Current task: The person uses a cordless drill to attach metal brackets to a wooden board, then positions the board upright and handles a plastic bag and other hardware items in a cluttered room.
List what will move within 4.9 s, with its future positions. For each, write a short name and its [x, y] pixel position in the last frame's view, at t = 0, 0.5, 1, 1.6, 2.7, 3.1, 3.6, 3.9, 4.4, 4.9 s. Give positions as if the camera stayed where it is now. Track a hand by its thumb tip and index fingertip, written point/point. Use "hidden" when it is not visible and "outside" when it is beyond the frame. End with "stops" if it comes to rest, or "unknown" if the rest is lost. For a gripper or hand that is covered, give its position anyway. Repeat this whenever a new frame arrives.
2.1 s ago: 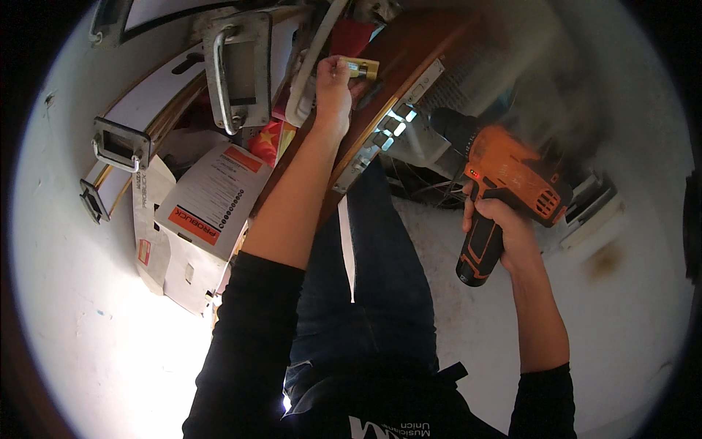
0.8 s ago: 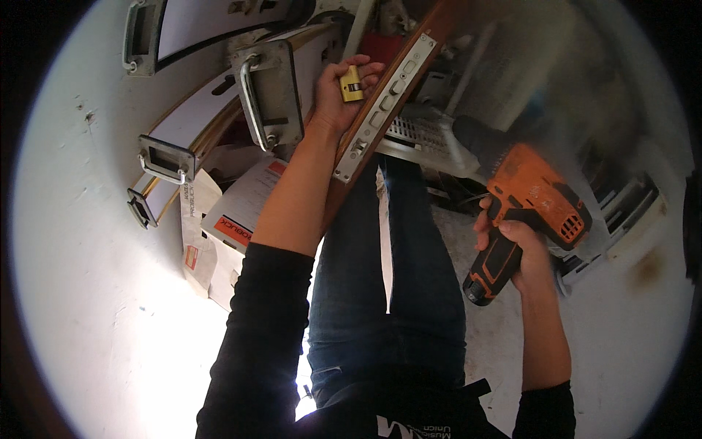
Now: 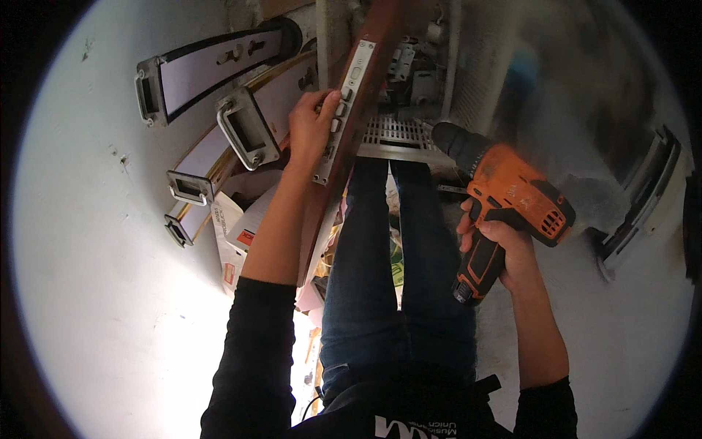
orange and black cordless drill: [507, 198] [505, 212] [503, 189] [436, 210] [393, 13] outside outside outside [353, 2] outside
brown wooden display board: [349, 137] [345, 134] [338, 141] [327, 162] [336, 135] [336, 134] [336, 128] [337, 127] [338, 129] [344, 120]
silver mortise lock: [343, 110] [354, 100] [339, 109] [315, 130] [312, 123] [314, 119] [315, 117] [317, 116] [319, 117] [324, 113]
left hand: [339, 92]/[330, 90] [335, 103]/[318, 102] [311, 168]/[301, 157] [314, 187]/[306, 178] [323, 168]/[316, 162] [324, 168]/[317, 163] stops
right hand: [482, 222]/[466, 203] [488, 233]/[473, 217] [485, 212]/[471, 190] [426, 247]/[419, 218] [387, 42]/[397, 48] [356, 20]/[380, 28] [356, 24]/[374, 32] [358, 24]/[377, 33] [342, 29]/[366, 39] [356, 17]/[385, 22]

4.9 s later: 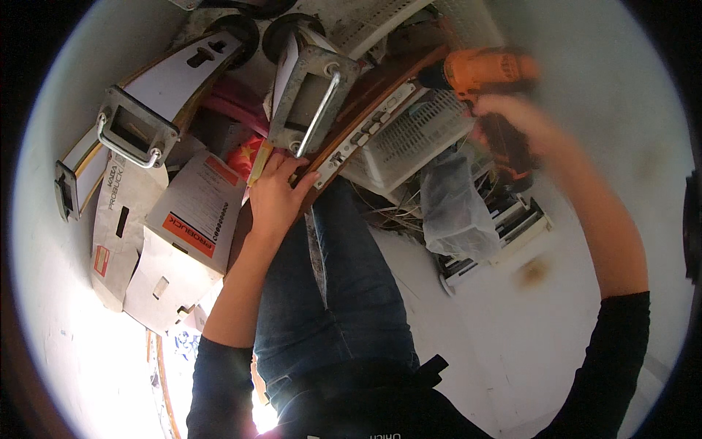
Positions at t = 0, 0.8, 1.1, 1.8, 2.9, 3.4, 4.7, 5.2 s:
orange and black cordless drill: [488, 86] [487, 92] [490, 95] [499, 101] [527, 171] [479, 231] [429, 252] [425, 255]
brown wooden display board: [338, 130] [348, 120] [348, 120] [334, 139] [383, 116] [378, 128] [319, 145] [313, 152]
silver mortise lock: [365, 130] [369, 125] [369, 125] [368, 123] [385, 103] [383, 110] [348, 99] [339, 105]
left hand: [315, 175]/[301, 161] [345, 172]/[330, 137] [348, 171]/[332, 140] [402, 134]/[400, 108] [414, 62]/[411, 57] [390, 113]/[364, 108] [368, 100]/[338, 89] [362, 102]/[332, 88]
right hand: [478, 108]/[474, 115] [472, 115]/[468, 118] [472, 117]/[467, 122] [477, 121]/[473, 122] [506, 178]/[488, 171] [460, 238]/[442, 230] [418, 265]/[402, 258] [413, 267]/[396, 259]

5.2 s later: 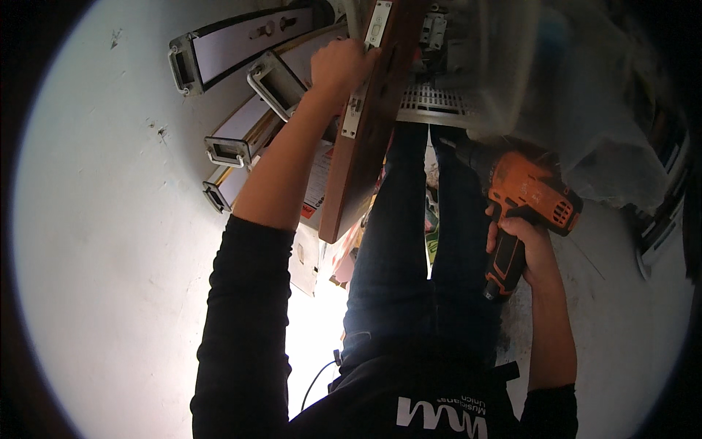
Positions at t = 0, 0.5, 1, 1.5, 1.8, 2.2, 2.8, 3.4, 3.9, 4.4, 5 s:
orange and black cordless drill: [522, 200] [524, 196] [517, 192] [505, 140] [473, 88] [458, 56] [471, 83] stops
brown wooden display board: [371, 115] [368, 101] [372, 105] [377, 98] [372, 99] [387, 20] [352, 115] [352, 114] [351, 114] [351, 132] [353, 115]
silver mortise lock: [366, 66] [361, 67] [367, 70] [370, 64] [372, 60] [386, 38] [384, 86] [383, 83] [378, 90] [385, 86] [382, 79]
left hand: [380, 52]/[354, 58] [371, 53]/[346, 63] [378, 59]/[355, 68] [379, 60]/[357, 67] [379, 64]/[361, 71] [387, 65]/[374, 69] [398, 133]/[374, 108] [381, 132]/[361, 120] [381, 131]/[359, 123] [372, 169]/[343, 152] [371, 165]/[341, 148]
right hand: [506, 219]/[491, 211] [504, 218]/[491, 210] [496, 212]/[485, 204] [506, 168]/[528, 135] [492, 104]/[495, 77] [475, 81]/[468, 46] [407, 42]/[389, 40] [406, 36]/[384, 36] [400, 70]/[377, 66] [392, 63]/[371, 68] [390, 62]/[375, 62]

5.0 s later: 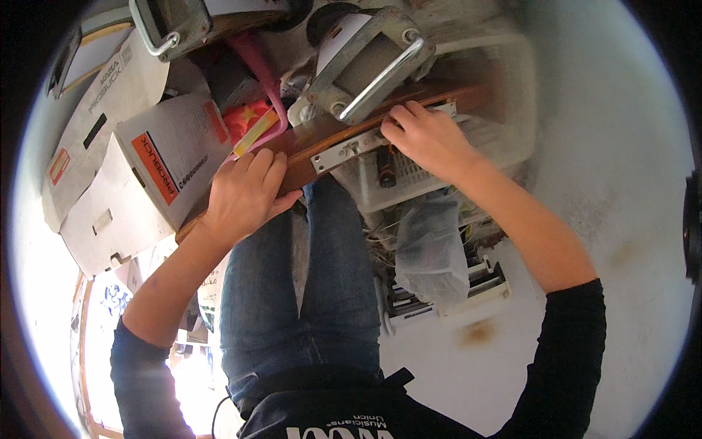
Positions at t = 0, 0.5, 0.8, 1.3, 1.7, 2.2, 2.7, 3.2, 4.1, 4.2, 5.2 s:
brown wooden display board: [329, 137] [325, 143] [315, 141] [313, 150] [333, 152] [358, 149] [347, 167] [356, 194] [336, 181] [335, 181] [272, 191]
silver mortise lock: [378, 136] [396, 132] [391, 132] [385, 126] [398, 145] [403, 151] [403, 182] [393, 226] [389, 201] [390, 198] hidden
left hand: [294, 195]/[283, 154] [293, 195]/[281, 162] [292, 195]/[280, 162] [290, 189]/[281, 153] [301, 205]/[291, 168] [309, 218]/[301, 183] [315, 243]/[301, 220] [275, 196]/[269, 190] [283, 189]/[276, 190] [284, 189]/[277, 191] [124, 329]/[134, 343]
right hand: [402, 137]/[396, 125] [416, 139]/[410, 128] [424, 135]/[416, 126] [420, 118]/[407, 107] [422, 150]/[413, 141] [416, 142]/[420, 153] [414, 171]/[404, 184] [395, 223]/[380, 229] [402, 191]/[390, 198] [402, 190]/[390, 196] [435, 272]/[437, 279]

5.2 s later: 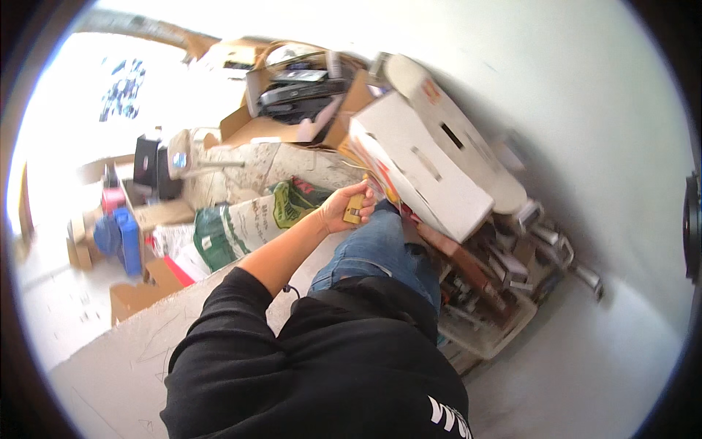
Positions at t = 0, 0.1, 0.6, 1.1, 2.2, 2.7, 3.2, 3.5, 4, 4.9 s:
brass lock cylinder: [354, 209] [332, 198] hidden hidden hidden hidden hidden hidden hidden hidden
green and white woven sack: [254, 225] [254, 225] [254, 225] [258, 228] [272, 214] [274, 225] [274, 222] [249, 226] [241, 216] [217, 226]
left hand: [364, 179]/[365, 195] [340, 171]/[341, 186] [247, 213]/[253, 211] [190, 246]/[187, 253] [286, 204]/[287, 208] [262, 226]/[263, 234] [241, 198]/[239, 184] [199, 237]/[196, 239] [169, 225]/[169, 231] [147, 223]/[143, 228]
right hand: [436, 356]/[432, 361] [446, 347]/[444, 351] [519, 247]/[516, 250] [421, 176]/[426, 182] [264, 199]/[273, 185] [256, 194]/[261, 191] [256, 197]/[256, 194] [211, 182]/[213, 179] [208, 159]/[206, 157] [188, 176]/[196, 176]

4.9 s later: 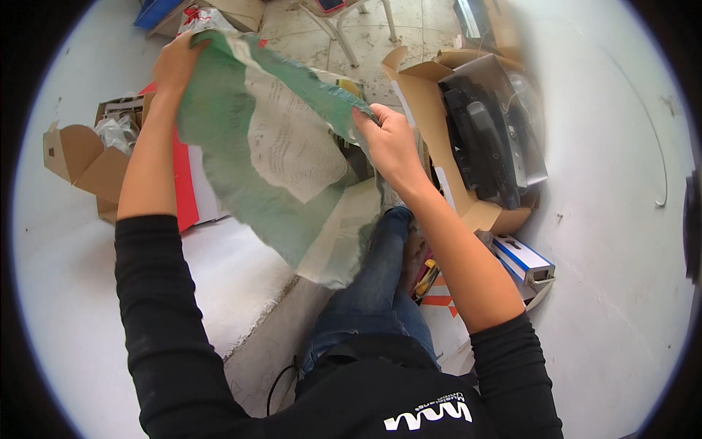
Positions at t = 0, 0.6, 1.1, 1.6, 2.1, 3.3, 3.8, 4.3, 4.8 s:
brown wooden display board: hidden hidden [384, 331] [384, 331] [384, 331] [378, 359] [364, 394] [345, 436] [412, 408]
silver mortise lock: hidden hidden hidden [387, 392] [387, 392] [377, 403] hidden hidden hidden
green and white woven sack: [287, 154] [328, 122] [344, 123] [394, 306] [394, 306] [394, 306] [394, 306] hidden hidden
left hand: [211, 44]/[198, 41] [303, 156]/[313, 155] [286, 87]/[281, 84] [474, 323]/[471, 311] [433, 387]/[436, 381] [382, 408]/[393, 407] [407, 407]/[424, 408] outside outside
right hand: [361, 118]/[367, 130] [399, 141]/[409, 136] [414, 380]/[413, 377] [361, 385]/[359, 381] [356, 392]/[354, 389] [382, 398]/[395, 400] outside outside outside

